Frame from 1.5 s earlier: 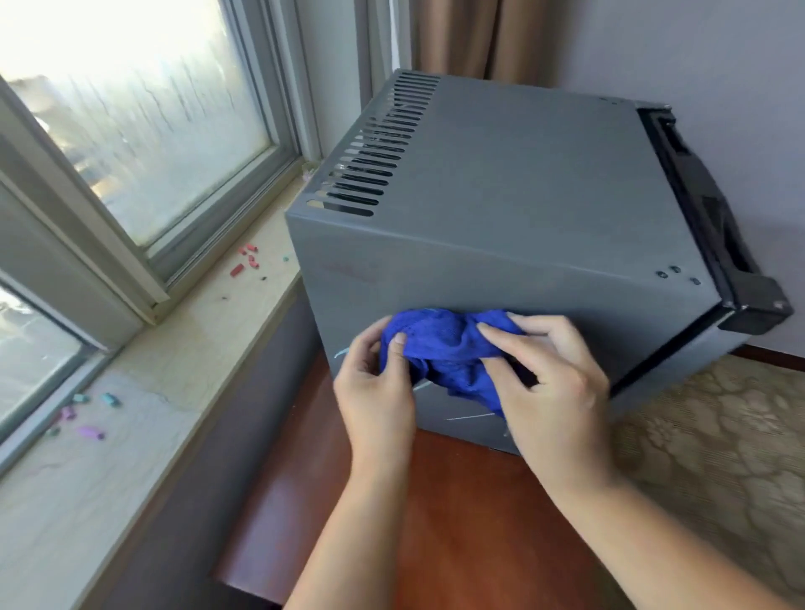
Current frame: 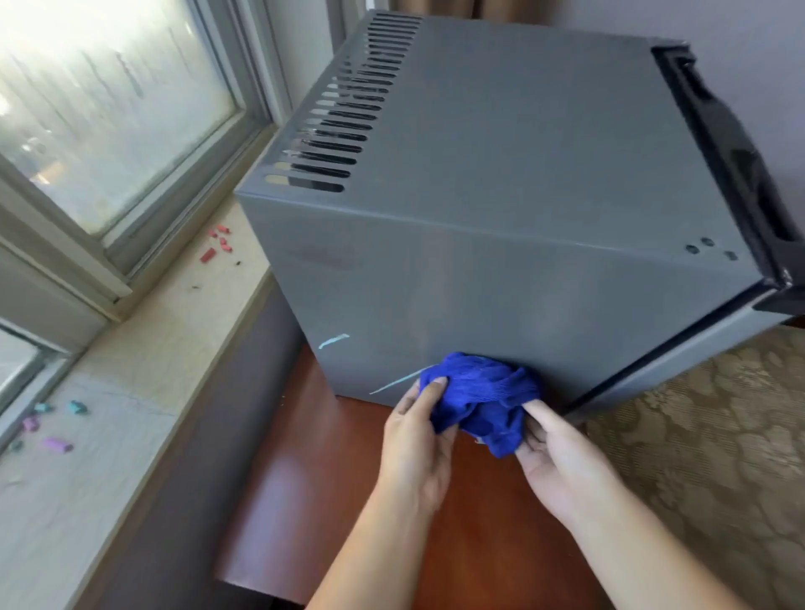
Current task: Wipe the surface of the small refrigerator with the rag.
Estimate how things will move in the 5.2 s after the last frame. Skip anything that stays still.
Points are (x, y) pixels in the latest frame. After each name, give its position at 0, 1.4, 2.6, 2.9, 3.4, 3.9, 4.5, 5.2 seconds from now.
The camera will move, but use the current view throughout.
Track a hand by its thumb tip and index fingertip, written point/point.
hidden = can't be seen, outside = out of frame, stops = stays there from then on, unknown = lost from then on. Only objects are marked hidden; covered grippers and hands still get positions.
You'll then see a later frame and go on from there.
blue rag: (482, 397) (488, 440) (344, 390) (438, 424) (494, 433) (310, 353) (379, 411) (648, 461)
left hand: (449, 386)/(455, 374) (451, 429)/(449, 416) (316, 379)/(322, 366) (413, 418)/(408, 406) (458, 425)/(468, 414) (281, 333)/(271, 307) (352, 405)/(342, 388) (602, 455)/(610, 438)
right hand: (516, 395)/(510, 385) (507, 439)/(504, 433) (368, 389)/(368, 384) (473, 424)/(475, 415) (519, 427)/(524, 420) (340, 354)/(338, 346) (410, 416)/(413, 407) (691, 458)/(677, 449)

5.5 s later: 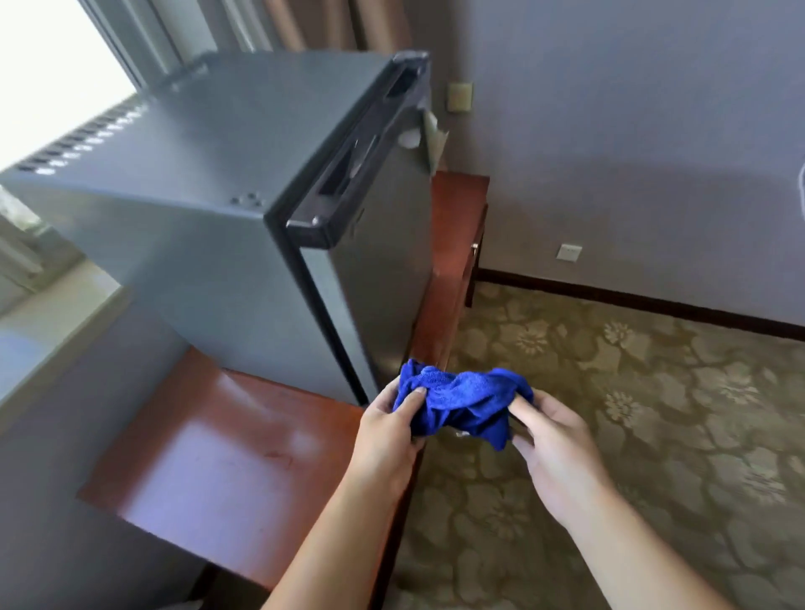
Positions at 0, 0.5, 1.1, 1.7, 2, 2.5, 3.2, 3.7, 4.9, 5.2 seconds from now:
blue rag: (463, 400) (494, 318) (524, 194) (503, 131) (463, 113) (404, 120) (404, 87) (397, 84) (363, 86) (348, 80)
left hand: (424, 390)/(430, 372) (460, 316)/(458, 304) (505, 196)/(492, 185) (487, 140)/(478, 120) (455, 125)/(443, 112) (432, 134)/(404, 134) (424, 82)/(400, 84) (419, 99)/(402, 73) (376, 92)/(331, 68) (341, 68)/(311, 70)
right hand: (507, 391)/(499, 378) (525, 305)/(516, 298) (546, 181)/(538, 181) (516, 120)/(504, 119) (471, 95)/(460, 95) (397, 101)/(386, 112) (406, 90)/(384, 91) (414, 85)/(371, 83) (360, 77)/(336, 78) (337, 60)/(313, 75)

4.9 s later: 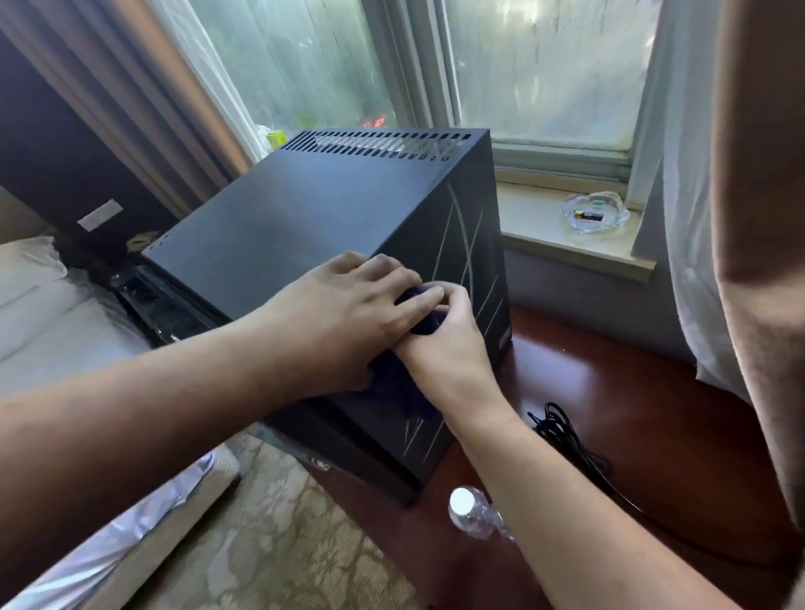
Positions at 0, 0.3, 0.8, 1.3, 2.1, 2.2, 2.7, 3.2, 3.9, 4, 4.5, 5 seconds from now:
blue rag: (409, 346) (431, 320) (492, 204) (443, 322) (420, 366) (421, 366) (452, 366) (499, 384) (532, 395) (534, 394) (543, 386) (543, 384)
clear water bottle with white cap: (504, 526) (504, 526) (504, 526) (504, 526) (504, 526) (504, 526) (521, 522) (605, 543) (617, 551) (629, 554) (632, 572) (643, 570)
left hand: (371, 363)/(435, 285) (400, 297)/(445, 258) (493, 186)/(528, 151) (429, 321)/(465, 286) (472, 527)/(464, 475) (502, 562)/(493, 487) (512, 529)/(526, 497) (587, 545)/(599, 510) (610, 569)/(621, 519) (623, 586)/(647, 536) (617, 567)/(651, 541) (626, 567)/(658, 527)
right hand: (382, 331)/(409, 296) (419, 288)/(440, 264) (509, 150)/(517, 142) (450, 291)/(455, 274) (434, 372)/(434, 328) (437, 368)/(437, 325) (467, 368)/(468, 330) (514, 389)/(519, 350) (549, 397)/(556, 359) (551, 396)/(557, 357) (558, 388)/(564, 349) (558, 384)/(568, 345)

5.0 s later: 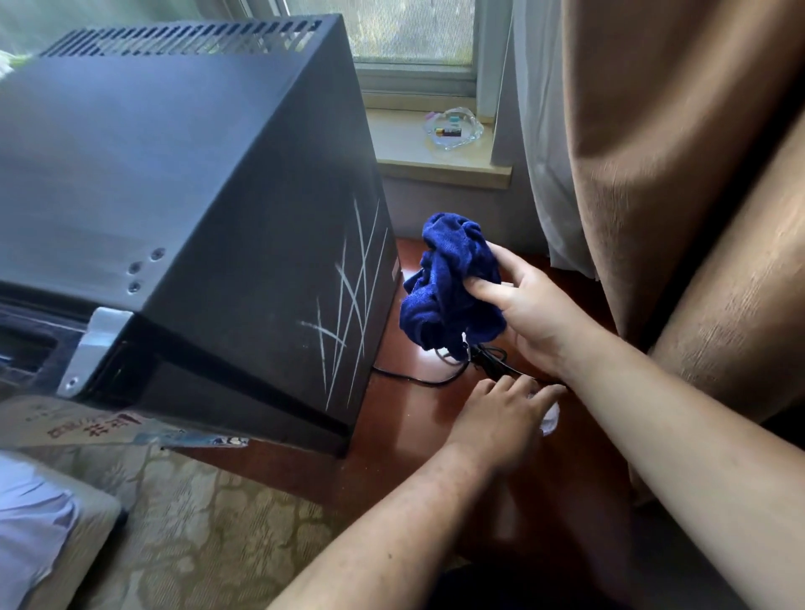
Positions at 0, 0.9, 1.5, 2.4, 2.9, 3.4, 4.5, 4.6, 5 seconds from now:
blue rag: (450, 285) (321, 365) (310, 316) (346, 360) (350, 308) (367, 201) (369, 310) (362, 317) (363, 232)
clear water bottle with white cap: (547, 418) (531, 417) stops
left hand: (538, 418)/(554, 379) (345, 390)/(373, 375) (303, 372)/(351, 364) (333, 378)/(357, 372) (342, 335)/(365, 324) (368, 227)/(390, 217) (373, 344)/(390, 331) (366, 351)/(386, 334) (374, 269)/(395, 250)
right hand: (465, 280)/(465, 243) (328, 377)/(333, 327) (305, 342)/(318, 314) (345, 360)/(343, 357) (352, 316)/(362, 282) (366, 196)/(369, 176) (369, 309)/(374, 310) (363, 314)/(374, 316) (374, 233)/(359, 215)

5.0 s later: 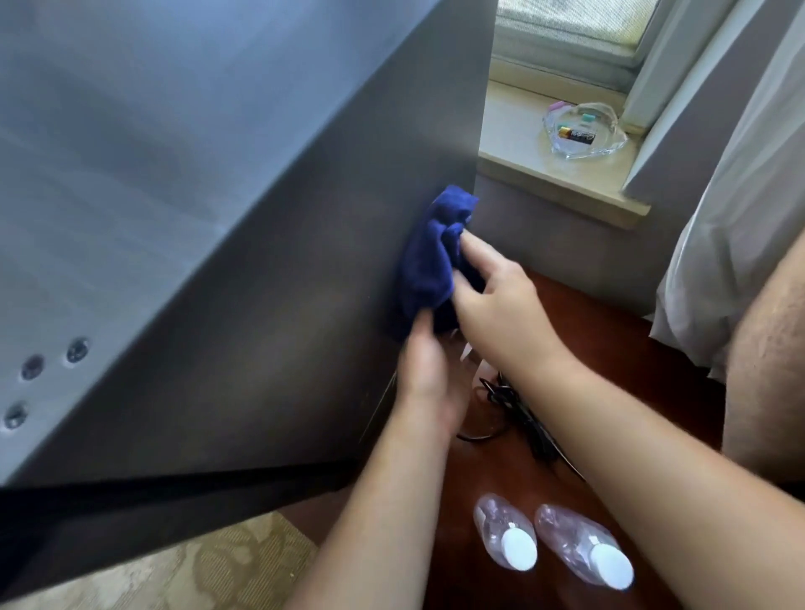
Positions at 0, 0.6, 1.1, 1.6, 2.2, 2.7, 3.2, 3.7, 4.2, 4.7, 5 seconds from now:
blue rag: (435, 260) (452, 309) (397, 412) (350, 472) (400, 378) (444, 320) (454, 298) (414, 360) (425, 276) (298, 430) (240, 494)
left hand: (435, 308)/(469, 290) (446, 330)/(461, 331) (381, 449)/(387, 447) (336, 499)/(359, 483) (398, 406)/(409, 396) (447, 340)/(452, 341) (456, 325)/(461, 326) (417, 381)/(427, 377) (426, 327)/(450, 312) (300, 502)/(333, 450) (226, 580)/(273, 500)
right hand: (451, 272)/(437, 239) (463, 304)/(457, 313) (397, 423)/(397, 421) (360, 485)/(368, 479) (412, 383)/(404, 380) (454, 321)/(445, 318) (465, 303)/(453, 304) (432, 362)/(424, 346) (441, 297)/(436, 256) (315, 474)/(304, 409) (250, 532)/(244, 447)

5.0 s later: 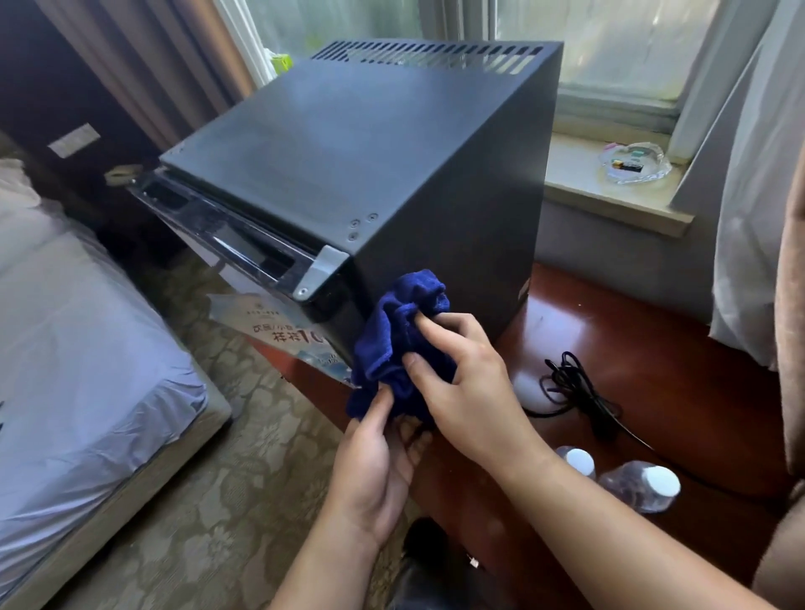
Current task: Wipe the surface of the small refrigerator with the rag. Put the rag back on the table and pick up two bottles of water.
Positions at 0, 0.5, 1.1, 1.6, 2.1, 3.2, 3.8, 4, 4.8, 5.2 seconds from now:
blue rag: (399, 343) (388, 359) (303, 447) (295, 455) (314, 399) (222, 306) (356, 411) (411, 454) (500, 495) (502, 462)
clear water bottle with white cap: (574, 463) (574, 463) (574, 463) (574, 463) (574, 463) (574, 463) (574, 463) (574, 463) (574, 463) (589, 470)
left hand: (391, 386)/(406, 372) (379, 400)/(402, 395) (304, 450)/(322, 449) (292, 456)/(310, 445) (303, 399)/(315, 389) (225, 298)/(238, 303) (359, 401)/(358, 406) (409, 444)/(414, 448) (509, 471)/(493, 426) (607, 487)/(630, 447)
right hand: (409, 354)/(407, 310) (398, 378)/(402, 344) (316, 468)/(306, 434) (306, 471)/(314, 445) (338, 425)/(338, 411) (227, 328)/(240, 316) (358, 444)/(377, 416) (392, 484)/(424, 458) (620, 578)/(651, 547) (640, 503)/(659, 452)

